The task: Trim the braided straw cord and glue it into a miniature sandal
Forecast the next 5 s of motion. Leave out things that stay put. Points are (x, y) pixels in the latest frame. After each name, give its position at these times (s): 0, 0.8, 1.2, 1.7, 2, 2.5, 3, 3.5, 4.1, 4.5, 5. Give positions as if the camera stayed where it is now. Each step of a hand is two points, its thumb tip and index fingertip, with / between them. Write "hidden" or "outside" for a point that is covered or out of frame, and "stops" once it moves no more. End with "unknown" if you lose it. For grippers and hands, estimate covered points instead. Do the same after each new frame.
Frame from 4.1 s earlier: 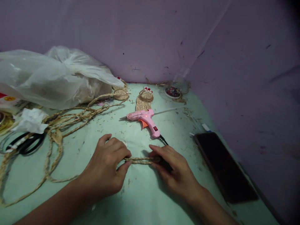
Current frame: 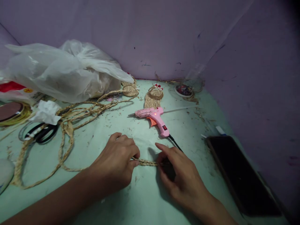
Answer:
braided straw cord: (147, 163) (148, 163) (148, 165) (144, 166) (143, 165) (143, 164) (152, 165) (153, 166) (155, 169) (149, 170) (148, 170)
left hand: (137, 161)/(138, 162) (138, 166)/(137, 164) (138, 166)/(137, 167) (138, 168)/(139, 167) (137, 169)/(138, 168) (138, 167)/(140, 167) (138, 167)/(145, 166) (137, 166)/(144, 167) (137, 168)/(143, 169) stops
right hand: (163, 168)/(155, 145) (163, 167)/(155, 146) (163, 169)/(155, 147) (152, 170)/(142, 147) (151, 168)/(143, 149) (150, 168)/(143, 150) (167, 168)/(157, 151) (172, 169)/(166, 144) (175, 175)/(162, 156) (161, 172)/(154, 158) (160, 173)/(154, 155)

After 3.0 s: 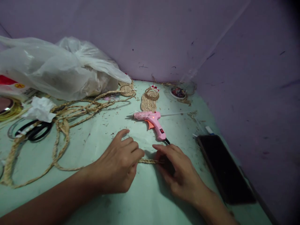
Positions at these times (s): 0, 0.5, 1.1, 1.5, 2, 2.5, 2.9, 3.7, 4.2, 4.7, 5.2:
braided straw cord: (148, 161) (148, 162) (150, 165) (145, 166) (143, 166) (137, 166) (137, 166) (140, 166) (139, 163) (138, 161) (140, 161)
left hand: (134, 163)/(140, 162) (133, 163)/(140, 164) (133, 164)/(139, 165) (133, 166)/(139, 165) (132, 166)/(138, 164) (126, 161)/(138, 157) (127, 159)/(137, 158) (132, 153)/(138, 155) (127, 144)/(133, 146) (128, 149)/(132, 151) (128, 160)/(134, 156)
right hand: (161, 164)/(152, 148) (166, 165)/(161, 141) (168, 170)/(157, 152) (156, 168)/(150, 155) (155, 169)/(150, 152) (154, 167)/(147, 153) (154, 167)/(147, 153) (157, 169)/(147, 154) (156, 166)/(149, 151) stops

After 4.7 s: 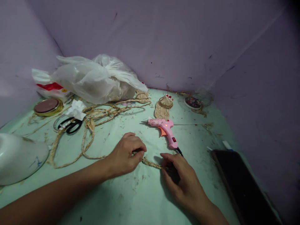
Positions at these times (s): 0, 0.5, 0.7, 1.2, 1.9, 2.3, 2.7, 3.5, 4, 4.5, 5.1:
braided straw cord: (151, 164) (153, 165) (152, 165) (146, 186) (155, 174) (159, 176) (161, 176) (166, 178) (156, 177) (155, 177) (148, 176)
left hand: (142, 152)/(146, 154) (142, 162)/(147, 159) (142, 157)/(148, 157) (145, 158)/(145, 162) (146, 169)/(151, 165) (149, 175)/(149, 173) (153, 178)/(154, 175) (154, 181)/(158, 185) (150, 176)/(153, 173) (144, 173)/(146, 178) (137, 169)/(137, 172)
right hand: (166, 171)/(162, 158) (167, 172)/(161, 158) (168, 172)/(160, 159) (171, 192)/(158, 188) (172, 183)/(164, 171) (182, 181)/(173, 158) (180, 184)/(169, 166) (180, 180)/(168, 167) (174, 185)/(162, 166) (173, 186)/(162, 167) (159, 185)/(152, 168)

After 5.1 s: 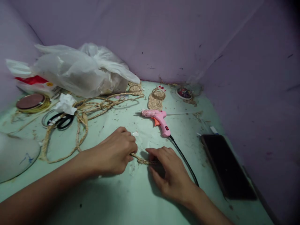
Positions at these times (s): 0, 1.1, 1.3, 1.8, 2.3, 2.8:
braided straw cord: (142, 161) (144, 153) (144, 155) (148, 149) (154, 148) (153, 153)
left hand: (132, 156)/(132, 159) (137, 148)/(134, 154) (139, 150)/(135, 155) (143, 145)/(141, 149) (152, 152)/(146, 160) (156, 154)/(144, 156)
right hand: (153, 168)/(146, 153) (151, 162)/(147, 149) (149, 163)/(146, 150) (152, 150)/(149, 157) (157, 144)/(151, 146) (155, 146)/(150, 149)

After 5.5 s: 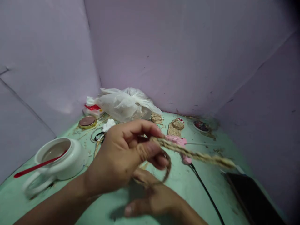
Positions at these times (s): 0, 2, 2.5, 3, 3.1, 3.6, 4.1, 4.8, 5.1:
braided straw cord: (180, 150) (172, 115) (168, 163) (162, 168) (162, 169) (162, 174) (160, 169) stops
crumpled white tissue: (109, 126) (197, 69) (175, 113) stops
left hand: (160, 141)/(161, 135) (155, 122)/(150, 119) (162, 159)/(158, 160) (155, 166)/(154, 169) (154, 168)/(154, 171) (154, 170)/(154, 177) (157, 172)/(154, 179) (155, 168)/(153, 177) (155, 169)/(152, 179)
right hand: (128, 213)/(120, 183) (245, 68)/(277, 74) (216, 142)/(210, 135) (177, 177)/(172, 168) (176, 179)/(173, 172) (173, 181)/(168, 181) (174, 179)/(170, 180) (171, 182)/(169, 182) (171, 184)/(169, 186)

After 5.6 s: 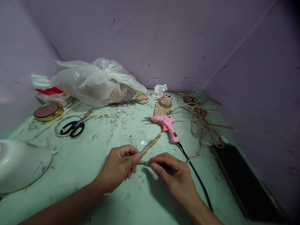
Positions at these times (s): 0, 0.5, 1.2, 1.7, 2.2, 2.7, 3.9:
braided straw cord: (146, 150) (154, 151) (155, 152) (155, 152) (156, 149) (158, 150) (143, 154)
left hand: (142, 155)/(140, 161) (149, 159)/(146, 167) (151, 160)/(147, 167) (151, 159)/(147, 168) (153, 160)/(146, 168) (153, 159)/(147, 161) (138, 159)/(140, 160)
right hand: (153, 164)/(150, 163) (149, 161)/(151, 161) (149, 160)/(152, 158) (148, 159)/(153, 159) (148, 159)/(151, 159) (151, 157)/(153, 158) (147, 178)/(144, 172)

